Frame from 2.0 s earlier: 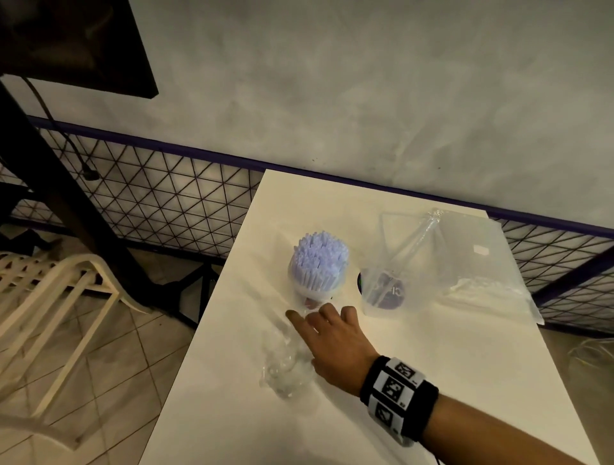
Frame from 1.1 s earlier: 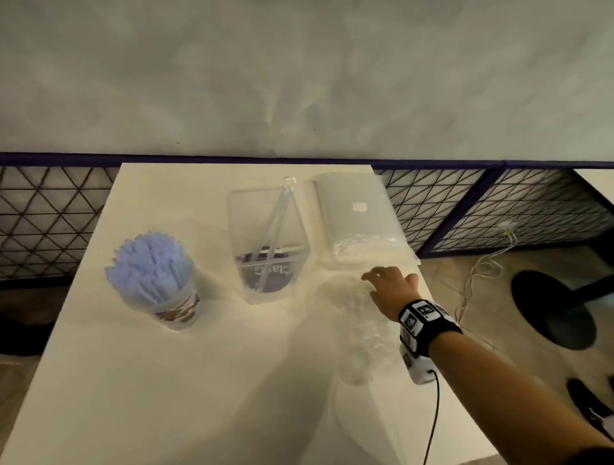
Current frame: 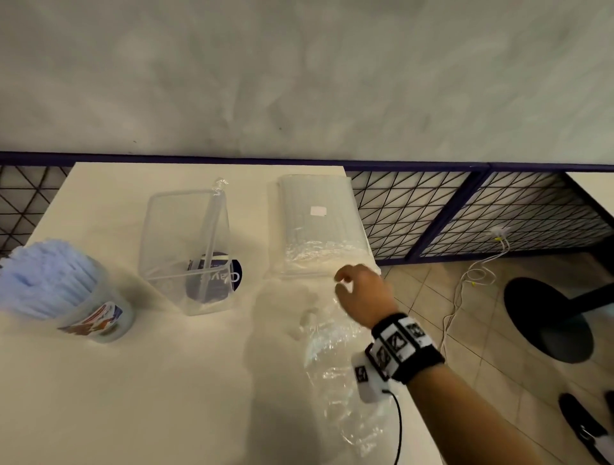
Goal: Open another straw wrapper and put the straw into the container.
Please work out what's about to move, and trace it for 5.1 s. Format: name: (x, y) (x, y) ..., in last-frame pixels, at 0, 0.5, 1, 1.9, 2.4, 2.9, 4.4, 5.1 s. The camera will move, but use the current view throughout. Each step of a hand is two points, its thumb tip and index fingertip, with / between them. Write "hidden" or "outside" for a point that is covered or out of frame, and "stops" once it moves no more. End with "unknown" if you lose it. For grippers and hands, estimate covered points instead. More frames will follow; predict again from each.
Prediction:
clear zip bag of wrapped straws: (319, 224) hidden hidden hidden (175, 301) (7, 392) (6, 369) (37, 375)

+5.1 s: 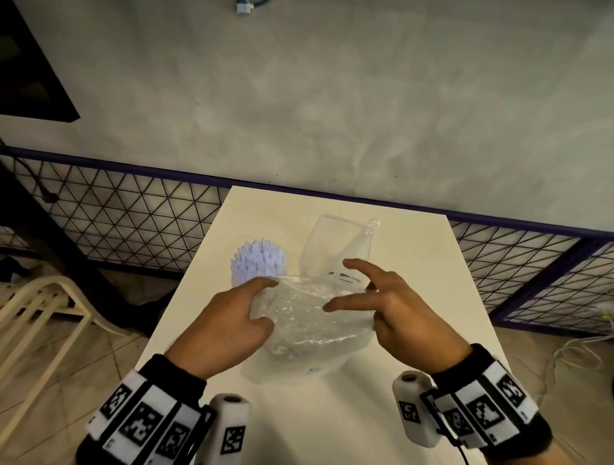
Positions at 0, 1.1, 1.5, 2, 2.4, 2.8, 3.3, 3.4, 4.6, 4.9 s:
clear zip bag of wrapped straws: (309, 326) (315, 354) (310, 339) (309, 336) (305, 334) stops
left hand: (265, 321)/(283, 279) (281, 380)/(289, 319) (286, 362)/(285, 302) (289, 361)/(285, 300) (289, 359)/(281, 296) (291, 354)/(277, 291) (280, 362)/(273, 294) (281, 367)/(272, 297) (283, 370)/(275, 309) (278, 379)/(275, 326)
right hand: (391, 313)/(322, 310) (368, 350)/(328, 323) (363, 315)/(352, 299) (356, 332)/(374, 327) (334, 353)/(346, 333) (326, 338)/(337, 347) (331, 357)/(326, 358) (335, 345)/(332, 346) (360, 329)/(358, 316) (355, 341)/(344, 323)

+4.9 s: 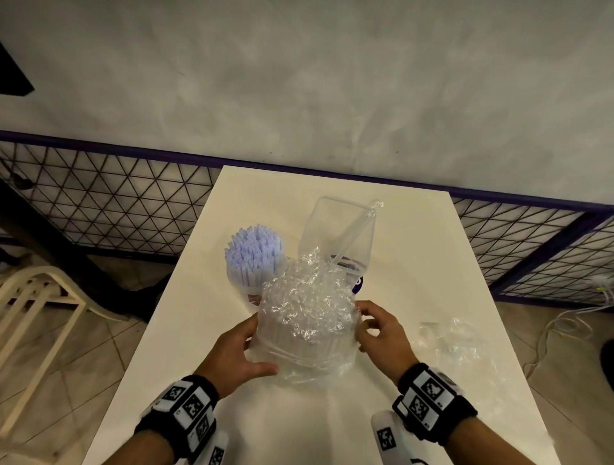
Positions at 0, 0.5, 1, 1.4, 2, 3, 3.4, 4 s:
clear zip bag of wrapped straws: (307, 319) (307, 321) (292, 326) (280, 330) (272, 322) (292, 325) (288, 326) (280, 326)
clear rectangular plastic container: (338, 238) (338, 238) (338, 238) (338, 238) (338, 238) (353, 243) (358, 242) (358, 242)
left hand: (280, 371)/(275, 317) (279, 375)/(273, 313) (276, 380)/(256, 316) (272, 397)/(256, 317) (259, 384)/(249, 315) (286, 387)/(270, 335) (289, 385)/(271, 332) (286, 380)/(272, 350)
right hand: (359, 329)/(347, 311) (353, 342)/(336, 308) (336, 347)/(326, 306) (290, 393)/(307, 296) (269, 376)/(278, 319) (369, 271)/(364, 256) (338, 333)/(329, 290) (326, 327)/(321, 300)

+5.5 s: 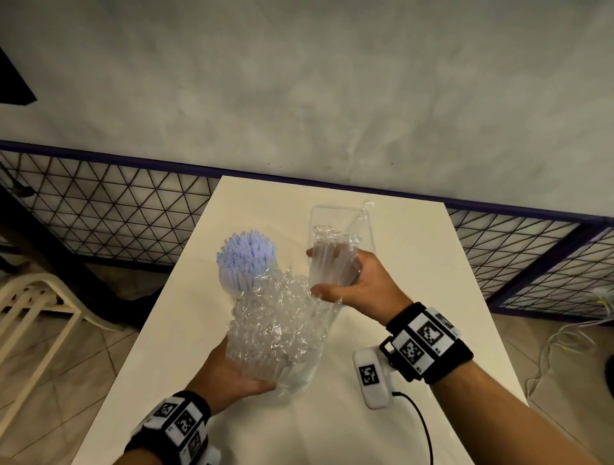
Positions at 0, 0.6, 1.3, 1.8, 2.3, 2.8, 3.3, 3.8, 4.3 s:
bunch of clear wrapped straws: (331, 273) (397, 180) (340, 241) (340, 241) (340, 241) hidden hidden hidden hidden
bunch of clear wrapped straws: hidden hidden hidden (323, 311) (322, 311) (332, 270) (355, 205) (337, 249) hidden
right hand: (311, 289)/(313, 254) (374, 148)/(392, 139) (358, 185)/(395, 185) (319, 327)/(297, 283) (301, 321)/(297, 295) (319, 253)/(318, 249) (355, 163)/(367, 164) (314, 222)/(313, 186) (343, 203)/(334, 190)

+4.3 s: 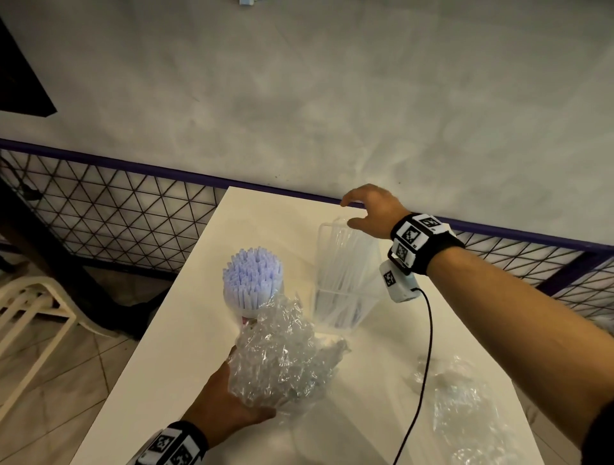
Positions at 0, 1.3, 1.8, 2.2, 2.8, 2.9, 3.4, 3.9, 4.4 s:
bunch of clear wrapped straws: hidden (326, 359) (342, 337) (344, 328) (348, 327) (346, 323) (382, 248) (366, 244) (361, 267)
right hand: (352, 223)/(343, 209) (314, 389)/(307, 348) (329, 345)/(325, 334) (335, 329)/(326, 324) (340, 342)/(341, 324) (328, 334)/(326, 317) (370, 213)/(377, 202) (363, 200)/(371, 195) (346, 236)/(371, 177)

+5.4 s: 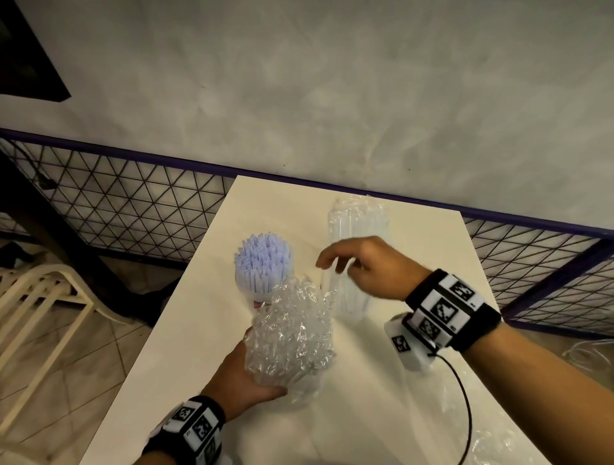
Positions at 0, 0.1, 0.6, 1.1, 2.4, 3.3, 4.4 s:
bunch of clear wrapped straws: hidden hidden (331, 322) (348, 291) (348, 257) hidden hidden
right hand: (358, 266)/(317, 260) (345, 308)/(307, 278) (318, 339)/(311, 314) (328, 295)/(321, 285) (334, 243)/(345, 195) (361, 214)/(332, 189) (312, 312)/(302, 297)

